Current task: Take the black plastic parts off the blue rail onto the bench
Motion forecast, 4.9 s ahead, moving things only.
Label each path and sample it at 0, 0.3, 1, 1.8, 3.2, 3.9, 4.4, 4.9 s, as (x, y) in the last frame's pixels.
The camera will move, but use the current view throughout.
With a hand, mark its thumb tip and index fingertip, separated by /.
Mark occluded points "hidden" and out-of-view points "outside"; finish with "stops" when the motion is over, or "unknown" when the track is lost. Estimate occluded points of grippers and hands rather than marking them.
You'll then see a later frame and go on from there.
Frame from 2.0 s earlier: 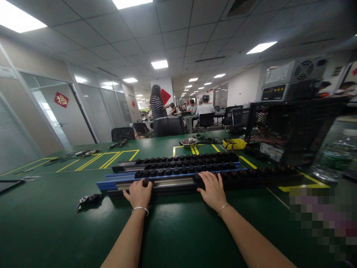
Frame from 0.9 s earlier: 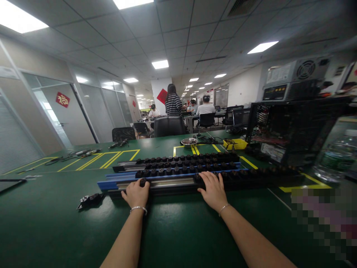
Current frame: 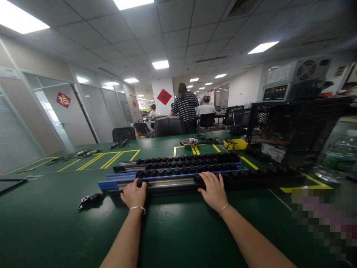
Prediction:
black plastic clip: (139, 182) (138, 182) (137, 183) (135, 183) (135, 184) (133, 183) (132, 182) (130, 183)
left hand: (142, 182)/(138, 179) (142, 182)/(137, 178) (140, 183)/(135, 178) (139, 183)/(134, 179) (139, 182)/(134, 179) (138, 182)/(133, 179) (137, 182)/(131, 179) (135, 183)/(129, 179)

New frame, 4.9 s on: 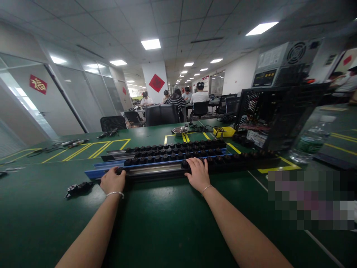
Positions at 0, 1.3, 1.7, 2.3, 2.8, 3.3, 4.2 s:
black plastic clip: (118, 170) (104, 172) (97, 173) (86, 176) (87, 182) stops
left hand: (123, 170)/(118, 168) (111, 171)/(106, 170) (106, 172)/(99, 170) (94, 174)/(87, 174) (94, 184)/(89, 182) unknown

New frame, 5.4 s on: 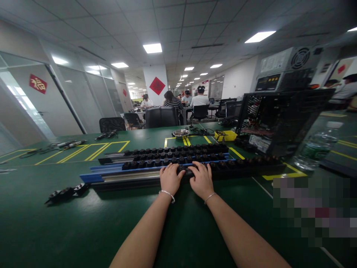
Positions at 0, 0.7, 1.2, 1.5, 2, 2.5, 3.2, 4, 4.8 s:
black plastic clip: (180, 170) (176, 170) (175, 170) (173, 170) (169, 170) (163, 170) (159, 170) (164, 170) (161, 171)
left hand: (183, 171)/(180, 166) (179, 171)/(176, 166) (177, 171)/(175, 166) (176, 171)/(173, 167) (172, 171)/(169, 167) (165, 172)/(162, 168) (162, 172)/(159, 168) (167, 171)/(164, 167) (164, 172)/(162, 168)
right hand: (195, 177)/(188, 169) (193, 177)/(190, 175) (190, 177)/(189, 175) (190, 177)/(190, 175) (190, 176)/(190, 175) (190, 176)/(190, 175) (192, 175)/(190, 176) (195, 175)/(195, 175) (191, 173)/(193, 176)

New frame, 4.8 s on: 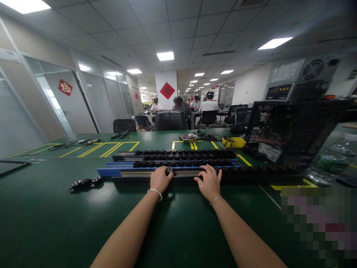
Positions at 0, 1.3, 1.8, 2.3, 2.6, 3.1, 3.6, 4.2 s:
black plastic clip: (168, 171) (152, 171) (146, 172) (143, 171) (139, 171) (135, 172) (134, 172) (131, 172)
left hand: (171, 172)/(169, 169) (155, 172)/(154, 169) (149, 173)/(148, 169) (145, 172)/(144, 169) (142, 172)/(141, 169) (138, 172)/(137, 169) (137, 173)/(136, 169) (134, 173)/(134, 169)

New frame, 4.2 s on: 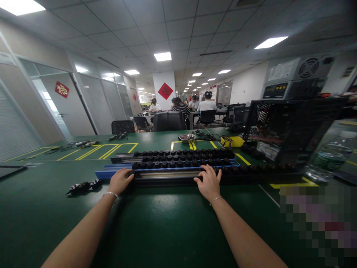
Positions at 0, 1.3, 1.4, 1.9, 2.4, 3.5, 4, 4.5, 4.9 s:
black plastic clip: (129, 174) (124, 175) (123, 175) (119, 174) (116, 175) (102, 182) (97, 184) stops
left hand: (132, 175)/(132, 171) (129, 173)/(124, 176) (128, 173)/(123, 176) (125, 173)/(120, 176) (121, 173)/(117, 177) (109, 181)/(104, 185) (103, 183)/(96, 186) unknown

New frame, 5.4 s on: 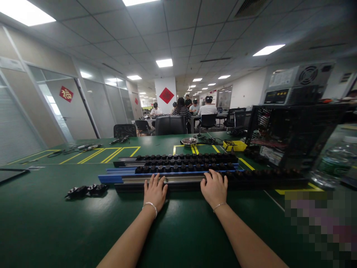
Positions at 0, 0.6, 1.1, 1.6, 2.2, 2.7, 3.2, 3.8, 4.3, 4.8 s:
black plastic clip: (205, 179) (205, 179) (205, 179) (203, 177) (197, 178) (195, 178) (192, 178) (188, 177) stops
right hand: (205, 180)/(204, 174) (205, 180)/(203, 173) (204, 180)/(201, 174) (204, 179)/(205, 173) (203, 181)/(200, 179) (201, 183)/(198, 180) (199, 185)/(194, 181) (197, 187)/(190, 180) (198, 188)/(189, 179) (199, 188)/(193, 178)

